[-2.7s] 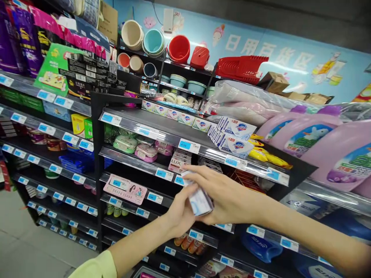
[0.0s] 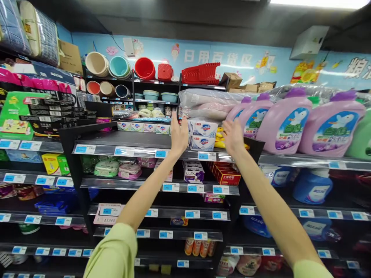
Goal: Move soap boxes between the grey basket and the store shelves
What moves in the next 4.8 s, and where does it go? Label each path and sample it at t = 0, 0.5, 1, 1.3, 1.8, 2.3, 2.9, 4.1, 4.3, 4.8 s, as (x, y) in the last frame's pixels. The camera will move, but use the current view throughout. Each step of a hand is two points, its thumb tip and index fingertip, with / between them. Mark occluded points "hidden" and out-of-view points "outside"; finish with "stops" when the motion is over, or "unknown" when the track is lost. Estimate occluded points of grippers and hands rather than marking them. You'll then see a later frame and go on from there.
left hand: (183, 121)/(178, 112) outside outside outside outside outside outside outside outside outside

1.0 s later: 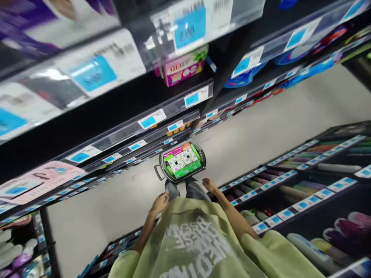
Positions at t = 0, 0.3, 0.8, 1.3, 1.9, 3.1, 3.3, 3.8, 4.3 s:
white and green soap box: hidden hidden (179, 164) (179, 164) (181, 162) (183, 158) (183, 158) (185, 161) (187, 161)
white and green soap box: hidden hidden (186, 160) (186, 160) (187, 159) (189, 153) (189, 152) (189, 155) (199, 161)
left hand: (167, 198)/(171, 195) (169, 186)/(171, 183) (171, 162)/(170, 160) (179, 169)/(179, 165) (181, 168)/(180, 165) (180, 157)/(178, 159) (180, 156)/(179, 158) (181, 160)/(179, 162) (181, 162)/(179, 161)
right hand: (199, 180)/(200, 181) (197, 174)/(197, 171) (192, 168)/(192, 165) (183, 164)/(185, 162) (182, 165)/(185, 161) (187, 159)/(188, 156) (185, 158)/(190, 154) (187, 161)/(190, 157) (197, 168)/(199, 165)

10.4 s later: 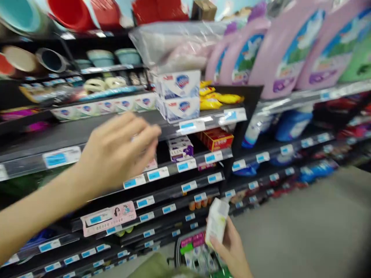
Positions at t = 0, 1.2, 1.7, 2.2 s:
white and green soap box: (217, 222) (117, 105) (127, 106) hidden
left hand: (158, 147)/(164, 136) (112, 103)/(117, 99) unknown

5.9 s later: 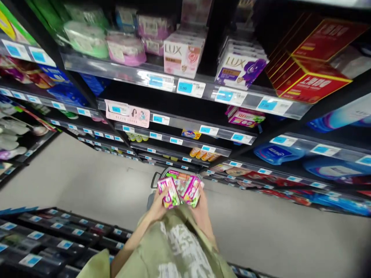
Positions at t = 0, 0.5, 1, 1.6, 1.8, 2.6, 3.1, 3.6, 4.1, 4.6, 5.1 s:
magenta soap pack: (193, 190) (188, 185) (199, 161) (249, 120) (245, 120) (251, 115) stops
magenta soap pack: (169, 192) (160, 184) (151, 178) (144, 176) (143, 174) (180, 172) (192, 192) (176, 186) (203, 99) (209, 92) (215, 86)
left hand: (169, 188)/(168, 183) (156, 176)/(161, 174) (148, 169)/(152, 166) (140, 168)/(144, 164) (140, 167)/(143, 163) (182, 165)/(183, 162) (202, 189)/(200, 180) (182, 176)/(177, 175) (227, 106)/(220, 97) (264, 92)/(261, 86) (257, 92)/(256, 81)
right hand: (197, 184)/(186, 181) (183, 192)/(191, 178) (194, 166)/(203, 160) (242, 122)/(247, 116) (250, 121)/(250, 116) (186, 177)/(189, 169) (213, 193)/(212, 188) (205, 195)/(192, 192) (223, 203)/(212, 199) (219, 208)/(209, 203) (219, 210)/(211, 204)

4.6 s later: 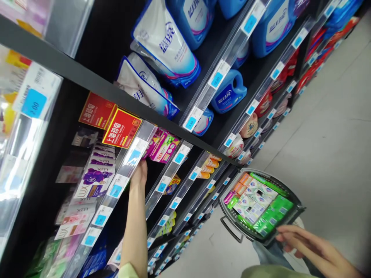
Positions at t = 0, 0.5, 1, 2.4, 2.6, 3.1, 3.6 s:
magenta soap pack: (140, 172) (140, 162) (140, 154) hidden hidden hidden hidden
green soap pack: (282, 208) (282, 208) (282, 208) (289, 206) (288, 207) (286, 203) (260, 267)
left hand: (138, 147)/(137, 143) (144, 140)/(137, 137) (146, 155)/(138, 150) (280, 273)/(286, 274) (276, 266)/(282, 267) (269, 252)/(271, 248) unknown
right hand: (286, 235)/(276, 232) (292, 234)/(281, 230) (304, 232)/(300, 231) (279, 204)/(283, 191) (281, 205)/(284, 192) (276, 206)/(281, 193) (256, 245)/(247, 222)

